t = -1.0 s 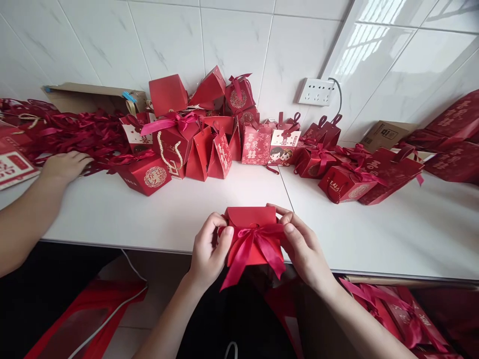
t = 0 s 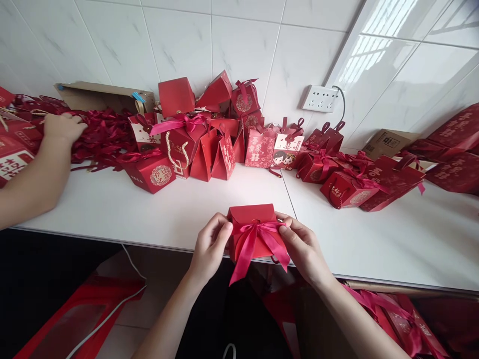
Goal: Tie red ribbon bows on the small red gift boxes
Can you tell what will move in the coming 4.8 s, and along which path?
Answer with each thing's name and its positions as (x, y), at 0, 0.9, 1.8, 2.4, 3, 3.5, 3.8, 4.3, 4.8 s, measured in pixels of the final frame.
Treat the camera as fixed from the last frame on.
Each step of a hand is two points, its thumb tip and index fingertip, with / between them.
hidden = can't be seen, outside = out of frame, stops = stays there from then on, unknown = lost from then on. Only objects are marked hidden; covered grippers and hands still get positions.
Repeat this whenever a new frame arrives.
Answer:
small red gift box with ribbon: (253, 232) (256, 229) (260, 230) (260, 233) (259, 233) (260, 232) (261, 228) (261, 226) (260, 231)
left hand: (231, 222)/(226, 238) (260, 222)/(257, 223) (255, 221)/(257, 224) (257, 222)/(257, 225) (256, 221)/(255, 224) (257, 221)/(255, 222) (257, 220)/(256, 222) (258, 219)/(256, 221) (244, 207)/(223, 222)
right hand: (279, 223)/(278, 234) (252, 264)/(243, 264) (244, 267)/(242, 272) (279, 250)/(291, 282) (281, 246)/(287, 275) (274, 263)/(288, 257) (243, 260)/(235, 262) (235, 284)/(239, 274) (275, 198)/(283, 223)

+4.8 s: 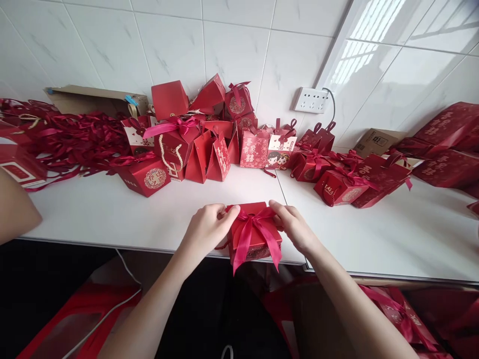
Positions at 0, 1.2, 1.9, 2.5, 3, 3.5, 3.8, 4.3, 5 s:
small red gift box with ribbon: (254, 231) (248, 239) (249, 239) (266, 236) (281, 245) (286, 242) stops
left hand: (238, 208)/(217, 224) (224, 217)/(214, 236) (217, 208)/(219, 220) (278, 281)/(290, 284) (301, 300)/(316, 318) (287, 283)/(292, 291) (299, 292)/(307, 301) (294, 293)/(303, 309) (304, 300)/(323, 324)
right hand: (268, 198)/(277, 222) (272, 217)/(278, 239) (284, 251)/(275, 209) (268, 265)/(302, 210) (281, 278)/(328, 219) (283, 272)/(329, 217) (284, 272)/(330, 217) (287, 274)/(334, 219) (296, 268)/(338, 223)

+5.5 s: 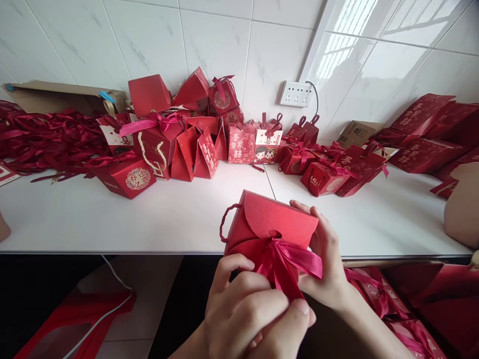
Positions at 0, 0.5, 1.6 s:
small red gift box with ribbon: (270, 236) (271, 237) (292, 230)
left hand: (285, 289)/(302, 308) (282, 292)/(303, 309) (225, 205)/(225, 209)
right hand: (275, 267)/(316, 211) (276, 265)/(316, 211) (290, 264)/(335, 207)

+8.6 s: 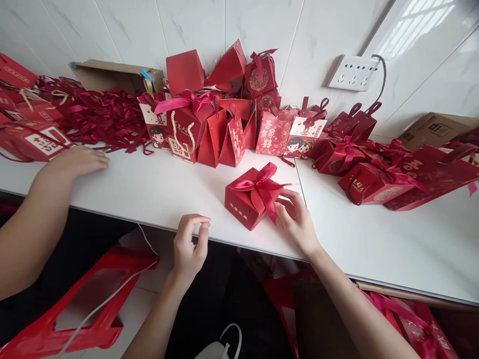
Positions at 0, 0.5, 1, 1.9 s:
left hand: (203, 223)/(208, 221) (174, 215)/(179, 193) (219, 231)/(222, 235) (220, 247)/(223, 222)

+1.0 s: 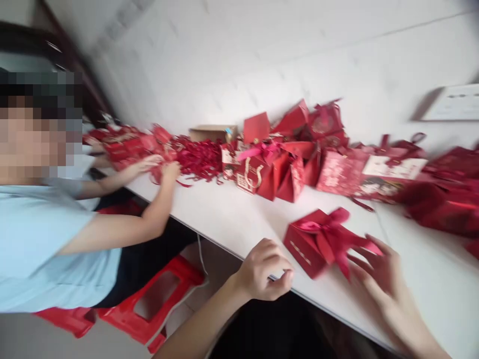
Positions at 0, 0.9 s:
left hand: (289, 264)/(292, 270) (281, 284)/(289, 257)
right hand: (358, 265)/(370, 237) (306, 292)/(305, 284)

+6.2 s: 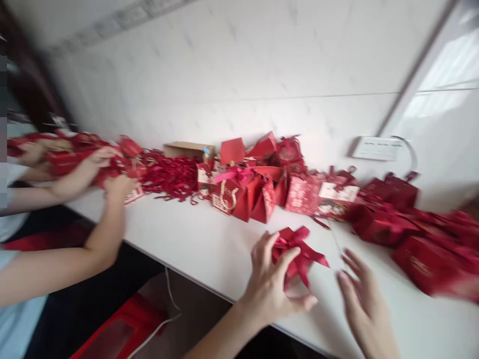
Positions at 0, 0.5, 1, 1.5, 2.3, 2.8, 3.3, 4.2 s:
small red gift box with gold emblem and ribbon: (292, 257) (292, 276) (282, 267) (286, 273) (285, 283) (286, 285) (292, 286) (295, 292)
left hand: (315, 305)/(296, 252) (276, 266)/(285, 269) (215, 211)/(215, 215) (214, 221)/(205, 212) (268, 252)/(255, 274) (270, 258)/(251, 267) (268, 268)/(252, 279) (286, 273)/(284, 274)
right hand: (343, 276)/(340, 254) (318, 287)/(326, 311) (451, 298)/(461, 312) outside (319, 276)/(325, 302) (321, 277)/(336, 310) (329, 284)/(338, 307) (301, 263)/(294, 268)

